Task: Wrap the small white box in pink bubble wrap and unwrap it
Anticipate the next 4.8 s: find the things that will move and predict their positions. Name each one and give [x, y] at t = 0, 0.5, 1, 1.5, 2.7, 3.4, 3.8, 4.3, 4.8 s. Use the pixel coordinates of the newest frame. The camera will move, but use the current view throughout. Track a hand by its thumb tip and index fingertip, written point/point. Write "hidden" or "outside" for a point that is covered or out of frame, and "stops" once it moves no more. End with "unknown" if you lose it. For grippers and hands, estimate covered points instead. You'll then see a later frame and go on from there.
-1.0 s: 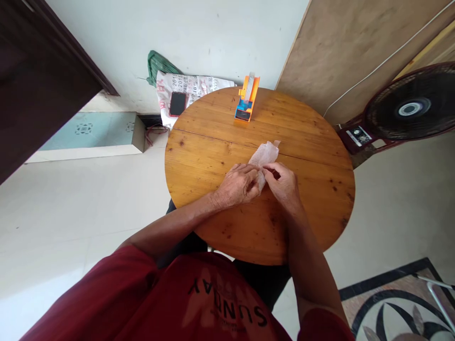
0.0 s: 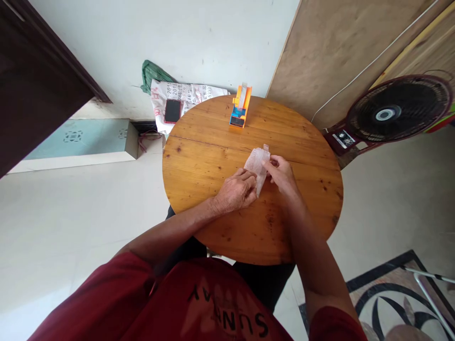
pink bubble wrap: [257, 166] [256, 166] [259, 166] [256, 174] [248, 189] stops
left hand: [253, 189]/[252, 192] [254, 190]/[252, 193] [254, 188]/[252, 192] [255, 187]/[250, 187] [240, 193]/[249, 183] [251, 186]/[245, 186] [254, 191]/[255, 182] [252, 201]/[257, 182] [256, 202]/[259, 188]
right hand: [261, 162]/[265, 158] [256, 162]/[259, 164] [259, 164]/[262, 164] [258, 177]/[257, 180] [254, 196]/[248, 182] [245, 197]/[254, 177] [248, 194]/[254, 177] [251, 195]/[253, 182] [255, 193]/[254, 183]

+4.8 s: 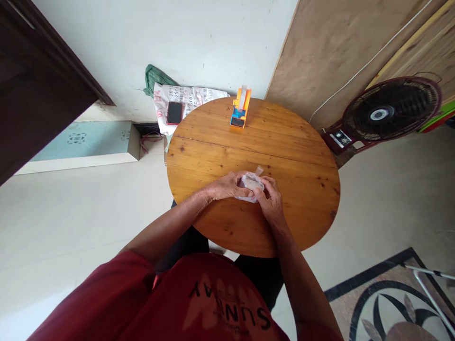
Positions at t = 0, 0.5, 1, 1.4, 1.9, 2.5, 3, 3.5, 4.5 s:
pink bubble wrap: [250, 186] [251, 185] [250, 183] [250, 182] [249, 181] [245, 180] [239, 174] [246, 173] [245, 178]
small white box with red print: [251, 185] [252, 184] [250, 182] [251, 181] [249, 181] [246, 179] [241, 175] [248, 173] hidden
left hand: [257, 196]/[259, 184] [255, 196]/[260, 183] [255, 193]/[256, 182] [255, 192]/[255, 181] [258, 186]/[255, 176] [249, 181]/[252, 170] [244, 170]/[246, 163] [246, 174]/[250, 164] [248, 171]/[244, 170]
right hand: [255, 188]/[254, 180] [260, 185]/[262, 171] [263, 168]/[259, 170] [262, 169]/[259, 175] [259, 175]/[256, 181] [255, 177]/[250, 181] [251, 181]/[243, 173] [246, 183]/[251, 160] [247, 177]/[244, 171]

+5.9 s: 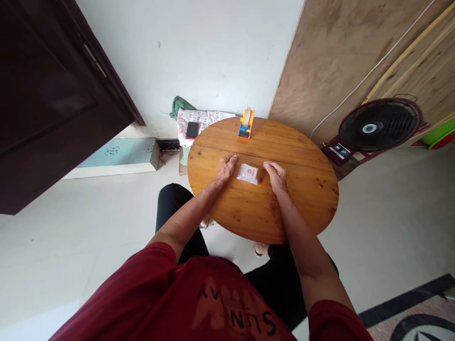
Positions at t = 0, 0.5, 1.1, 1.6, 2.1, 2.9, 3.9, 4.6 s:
left hand: [237, 155]/[239, 162] [236, 158]/[236, 164] [235, 163]/[237, 164] [232, 169]/[236, 168] [232, 169]/[234, 168] [239, 170]/[238, 165] [251, 170]/[247, 162] [249, 170]/[247, 162]
right hand: [265, 164]/[263, 165] [264, 173]/[262, 173] [261, 188]/[260, 188] [265, 188]/[263, 186] [267, 187]/[265, 186] [261, 183]/[264, 176] [251, 160]/[254, 154] [253, 165]/[250, 163]

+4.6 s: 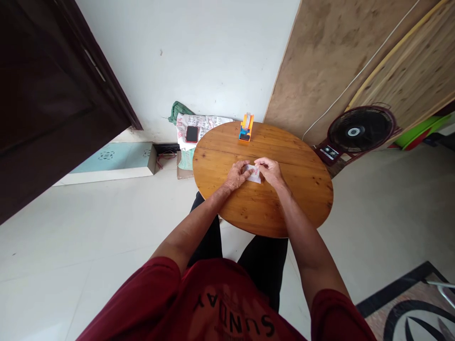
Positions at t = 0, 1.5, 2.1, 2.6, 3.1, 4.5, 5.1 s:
right hand: [256, 165]/[254, 164] [310, 240]/[310, 233] [301, 218]/[307, 213] [297, 221]/[304, 212] [296, 222]/[301, 213] [255, 162]/[254, 163] [256, 163]/[256, 166]

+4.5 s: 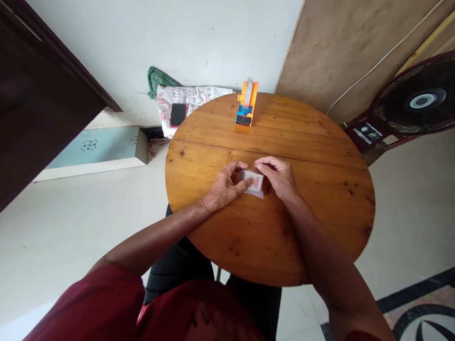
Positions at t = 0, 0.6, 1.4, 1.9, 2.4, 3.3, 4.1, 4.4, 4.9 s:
left hand: [255, 180]/[246, 168] [254, 179]/[248, 173] [253, 179]/[247, 173] [234, 170]/[236, 163] [251, 181]/[248, 163] [254, 180]/[253, 172] [252, 181]/[252, 171] [252, 181]/[252, 172] [249, 184]/[252, 172]
right hand: [256, 165]/[255, 165] [257, 169]/[256, 173] [267, 175]/[261, 180] [273, 175]/[269, 175] [257, 176]/[255, 167] [260, 178]/[252, 178] [259, 180]/[251, 179] [266, 177]/[261, 177] [263, 180]/[254, 178]

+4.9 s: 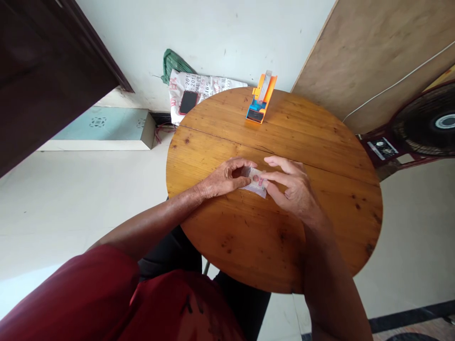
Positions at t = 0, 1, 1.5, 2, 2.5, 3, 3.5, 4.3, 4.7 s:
pink bubble wrap: [256, 182] [252, 180] [257, 180] [256, 179] [264, 177] [275, 177] [275, 178] [274, 176] [270, 174]
small white box with red print: [257, 179] [253, 178] [256, 179] [256, 178] [262, 180] [265, 191] stops
left hand: [253, 182]/[257, 170] [249, 174]/[249, 163] [255, 180]/[253, 163] [256, 184]/[256, 164] [258, 192]/[262, 163] [261, 191]/[263, 167] [262, 190]/[262, 180] [260, 186]/[256, 181] [261, 178]/[250, 174]
right hand: [267, 179]/[258, 176] [259, 175]/[259, 167] [271, 165]/[266, 163] [265, 164]/[263, 159] [283, 158]/[278, 162] [313, 151]/[304, 154] [332, 150]/[324, 151] [293, 168]/[292, 175] [281, 166]/[282, 164]

